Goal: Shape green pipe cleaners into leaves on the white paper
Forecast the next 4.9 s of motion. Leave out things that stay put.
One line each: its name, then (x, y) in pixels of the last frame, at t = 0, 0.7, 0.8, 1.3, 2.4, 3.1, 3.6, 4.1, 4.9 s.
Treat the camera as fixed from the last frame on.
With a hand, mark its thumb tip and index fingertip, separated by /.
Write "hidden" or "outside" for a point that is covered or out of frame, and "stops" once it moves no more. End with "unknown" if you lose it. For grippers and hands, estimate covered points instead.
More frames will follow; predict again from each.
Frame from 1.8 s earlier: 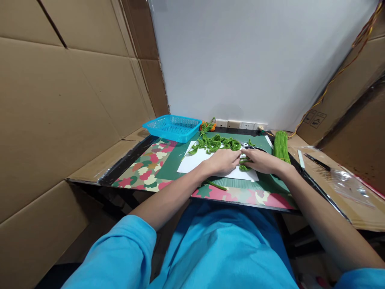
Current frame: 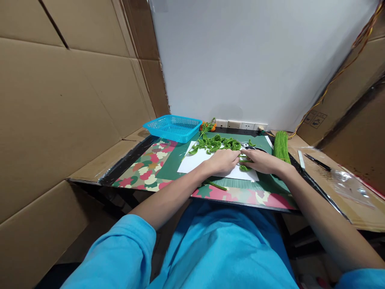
green pipe cleaner piece: (244, 160) (246, 155) (247, 154) (248, 156) (247, 155) (246, 150) stops
left hand: (240, 158)/(237, 162) (243, 148)/(239, 157) (245, 149)/(239, 157) (249, 154)/(241, 160) (246, 150)/(240, 158) (243, 145)/(239, 154) (241, 145)/(239, 154) (242, 142)/(237, 152) (240, 142)/(236, 151)
right hand: (241, 161)/(241, 161) (245, 155)/(242, 155) (250, 154)/(242, 151) (249, 157)/(239, 150) (247, 156)/(238, 142) (243, 151)/(244, 154) (245, 150)/(240, 146) (244, 151)/(244, 150) (245, 150)/(246, 154)

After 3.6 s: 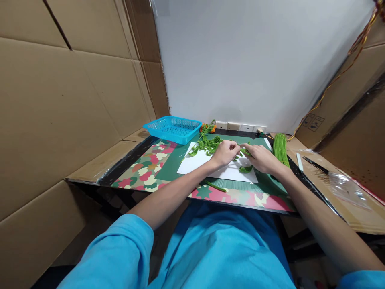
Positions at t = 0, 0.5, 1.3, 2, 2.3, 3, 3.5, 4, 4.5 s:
right hand: (245, 152)/(239, 148) (243, 153)/(243, 152) (244, 152)/(245, 156) (243, 154)/(244, 154) (243, 154)/(244, 155) (244, 157)/(245, 158) stops

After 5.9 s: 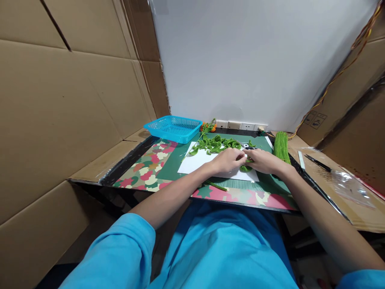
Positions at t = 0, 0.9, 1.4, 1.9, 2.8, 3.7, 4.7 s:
left hand: (246, 158)/(238, 165) (243, 148)/(238, 157) (243, 148)/(237, 156) (243, 149)/(237, 157) (245, 155)/(242, 162) (245, 162)/(237, 166) (247, 163)/(239, 170)

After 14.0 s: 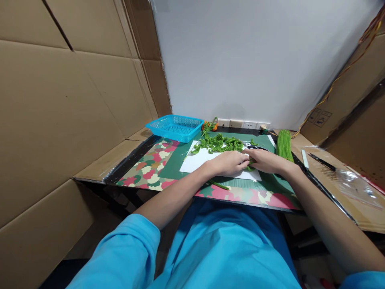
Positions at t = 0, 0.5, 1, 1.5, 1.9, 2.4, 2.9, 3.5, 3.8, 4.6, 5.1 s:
left hand: (248, 164)/(243, 168) (248, 164)/(243, 168) (248, 164)/(244, 168) (248, 165)/(243, 168) (248, 162)/(243, 166) (242, 151)/(239, 156) (242, 153)/(238, 158) (242, 155)/(237, 160) (242, 155)/(237, 160) (243, 159)/(237, 165) (243, 160)/(238, 165)
right hand: (251, 163)/(243, 160) (252, 163)/(243, 160) (251, 163)/(243, 160) (251, 163)/(243, 160) (248, 161)/(241, 159) (244, 158)/(241, 157) (244, 159)/(242, 159) (244, 161)/(239, 157) stops

